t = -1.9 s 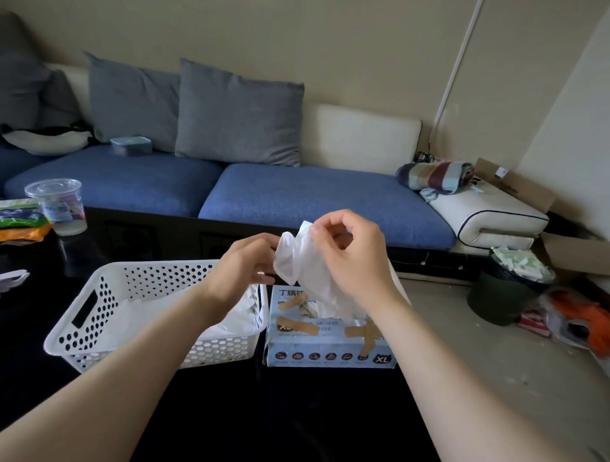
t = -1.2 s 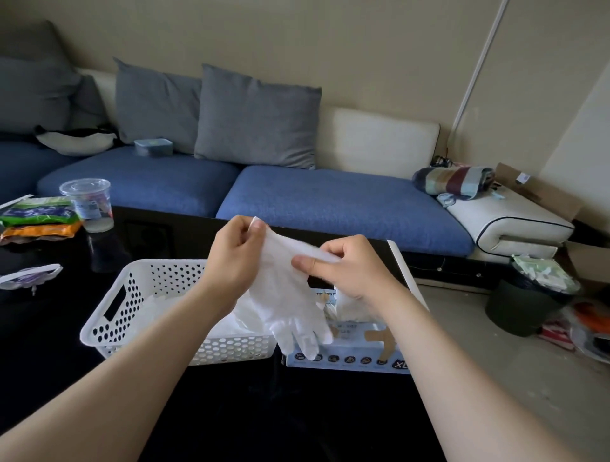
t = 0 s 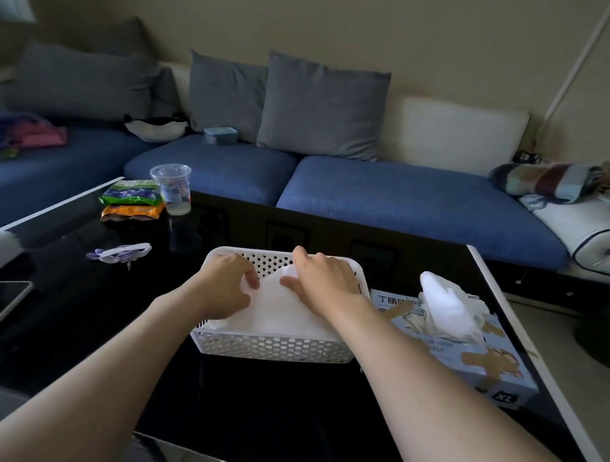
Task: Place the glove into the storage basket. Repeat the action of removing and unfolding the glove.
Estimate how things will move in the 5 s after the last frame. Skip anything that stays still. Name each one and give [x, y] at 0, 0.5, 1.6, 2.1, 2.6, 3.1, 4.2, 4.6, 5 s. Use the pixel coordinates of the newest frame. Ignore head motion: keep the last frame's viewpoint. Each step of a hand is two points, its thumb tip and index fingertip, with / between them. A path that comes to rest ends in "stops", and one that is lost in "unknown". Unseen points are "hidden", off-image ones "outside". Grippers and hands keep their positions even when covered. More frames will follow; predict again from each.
white disposable glove: [448, 307] [448, 307] [436, 298] [435, 308] [455, 287] [418, 280] [399, 293] [385, 291] [350, 291]
left hand: [244, 294]/[255, 285] [248, 302]/[270, 287] [409, 362]/[409, 320] [429, 352]/[416, 311] [417, 310]/[414, 306] [413, 230]/[434, 270] [409, 229]/[394, 243] [368, 208]/[366, 232] [323, 222]/[325, 242]
right hand: [283, 274]/[300, 260] [286, 324]/[292, 290] [434, 295]/[442, 282] [441, 287]/[460, 320] [496, 237]/[492, 263] [433, 242]/[445, 259] [411, 281]/[419, 288] [413, 289]/[420, 284] [382, 275]/[385, 278]

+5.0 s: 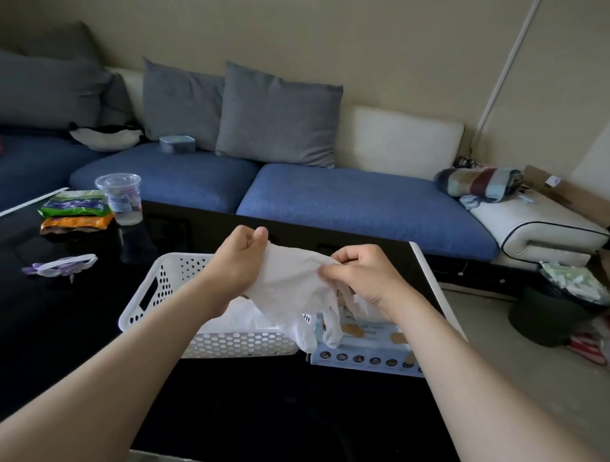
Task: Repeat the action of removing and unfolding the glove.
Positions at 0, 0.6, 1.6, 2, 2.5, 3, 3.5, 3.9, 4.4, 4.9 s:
white disposable glove: [291, 286] [239, 297] [238, 305] [238, 309] [263, 305] hidden hidden hidden hidden hidden
white disposable glove: hidden [380, 296] [380, 296] [380, 296] [380, 296] [363, 290] [366, 296] [373, 263] [339, 263] [311, 283]
left hand: [262, 223]/[267, 242] [189, 272]/[201, 257] [231, 323]/[231, 290] [224, 330]/[229, 290] [243, 278]/[242, 287] [329, 299]/[314, 288] [364, 339]/[353, 319] [362, 337]/[353, 314] [338, 239]/[344, 260] [286, 236]/[291, 240]
right hand: [319, 269]/[322, 272] [264, 276]/[271, 258] [238, 328]/[242, 289] [258, 322]/[247, 290] [286, 272]/[277, 264] [365, 283]/[369, 276] [374, 265]/[377, 287] [420, 224]/[415, 236] [360, 230]/[363, 243] [307, 266]/[316, 273]

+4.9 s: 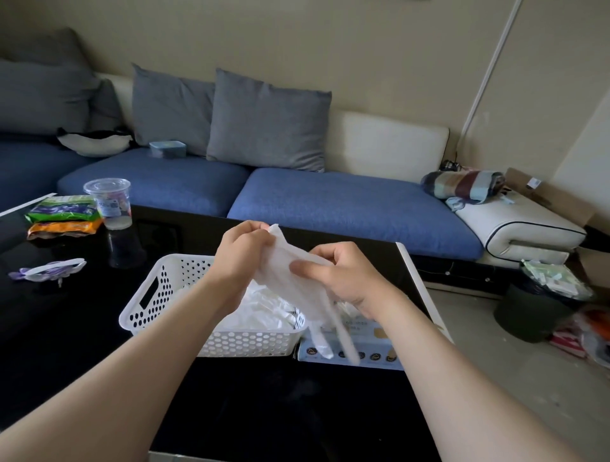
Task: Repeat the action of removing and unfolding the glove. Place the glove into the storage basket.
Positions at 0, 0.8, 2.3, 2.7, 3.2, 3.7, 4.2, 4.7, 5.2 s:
white disposable glove: [295, 281] [277, 300] [226, 305] [225, 307] [237, 309] [242, 308] hidden hidden hidden
white disposable glove: hidden hidden [367, 296] [367, 296] [367, 296] [367, 296] [346, 288] [351, 296] [352, 260]
left hand: [270, 237]/[276, 240] [274, 237]/[278, 243] [179, 280]/[188, 271] [184, 282]/[184, 278] [231, 330]/[236, 297] [228, 337]/[239, 292] [315, 284]/[315, 284] [336, 343]/[338, 317] [318, 273]/[337, 280]
right hand: [291, 264]/[300, 271] [289, 271]/[282, 276] [245, 280]/[254, 272] [243, 283]/[258, 267] [253, 326]/[258, 308] [256, 326]/[259, 306] [348, 288]/[353, 268] [353, 270]/[370, 287] [382, 220]/[383, 240]

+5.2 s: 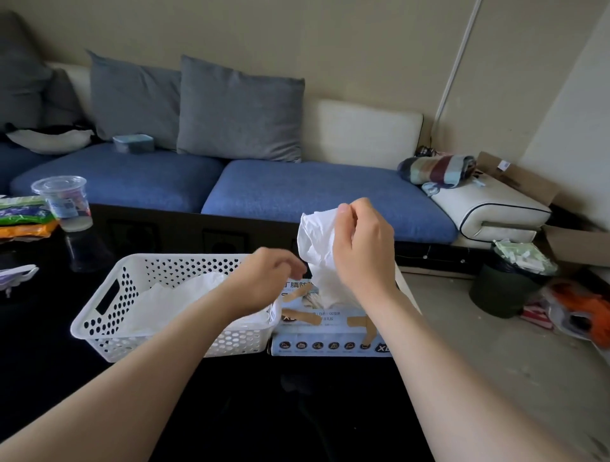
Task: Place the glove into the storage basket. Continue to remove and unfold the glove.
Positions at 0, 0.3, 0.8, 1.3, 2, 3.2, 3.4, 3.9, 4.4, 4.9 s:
white disposable glove: [320, 250] [287, 260] [268, 263] [269, 261] [269, 297] [188, 305] [191, 306] [201, 306] [215, 303] hidden
white disposable glove: hidden hidden hidden hidden hidden [338, 283] [338, 283] [338, 283] [338, 283] [322, 276]
left hand: [287, 265]/[307, 271] [284, 220]/[298, 245] [253, 210]/[257, 229] [246, 210]/[242, 247] [248, 253]/[256, 268] [161, 275]/[147, 271] [160, 290]/[156, 266] [195, 332]/[200, 286] [204, 303]/[208, 279] [301, 336]/[306, 306]
right hand: [348, 207]/[350, 228] [295, 226]/[300, 248] [295, 245]/[286, 253] [295, 235]/[295, 246] [283, 279]/[296, 286] [194, 284]/[216, 265] [222, 272]/[219, 266] [236, 324]/[226, 296] [230, 306]/[223, 267] [319, 277]/[326, 260]

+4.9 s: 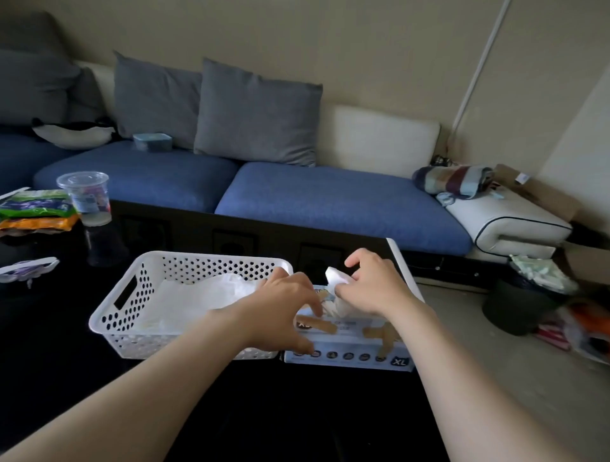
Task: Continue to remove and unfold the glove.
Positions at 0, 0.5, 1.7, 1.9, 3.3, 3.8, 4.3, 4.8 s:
white disposable glove: [338, 284] [340, 294] [345, 269] [335, 273] [288, 281] [291, 284] [239, 292] [209, 302]
left hand: [317, 344]/[323, 314] [322, 339]/[323, 310] [336, 279]/[314, 295] [305, 245]/[328, 269] [262, 225]/[273, 230] [266, 224]/[268, 238] [196, 242]/[192, 252] [167, 263]/[157, 259]
right hand: [336, 285]/[343, 268] [347, 278]/[341, 282] [367, 217]/[366, 227] [359, 224]/[350, 222] [329, 249]/[308, 235] [326, 260]/[331, 274] [268, 268]/[271, 269] [232, 277]/[247, 264]

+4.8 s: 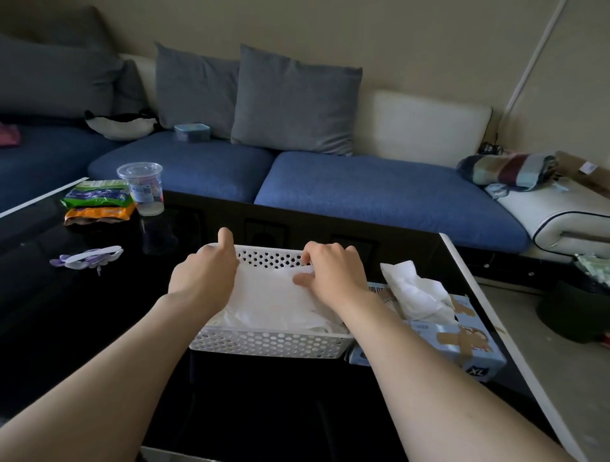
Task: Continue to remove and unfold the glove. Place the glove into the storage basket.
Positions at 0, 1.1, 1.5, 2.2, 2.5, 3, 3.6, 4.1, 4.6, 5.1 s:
white disposable glove: [270, 297] [307, 305] hidden hidden hidden hidden hidden hidden hidden hidden
white disposable glove: [417, 293] [417, 293] [396, 286] [403, 274] [418, 258] [367, 281] [371, 282] [323, 291] [268, 293] [264, 303]
left hand: [230, 256]/[221, 252] [293, 274]/[289, 276] [394, 335]/[388, 307] [385, 338]/[387, 315] [372, 286]/[390, 293] [362, 232]/[367, 252] [333, 217]/[349, 233] [296, 235]/[295, 249] [233, 254]/[224, 262] [244, 279]/[250, 261]
right hand: [292, 271]/[305, 259] [322, 273]/[320, 259] [400, 292]/[396, 273] [427, 247]/[432, 266] [452, 213]/[454, 236] [375, 257]/[388, 250] [382, 258]/[368, 264] [340, 268]/[348, 268] [292, 262]/[295, 258] [274, 282]/[283, 270]

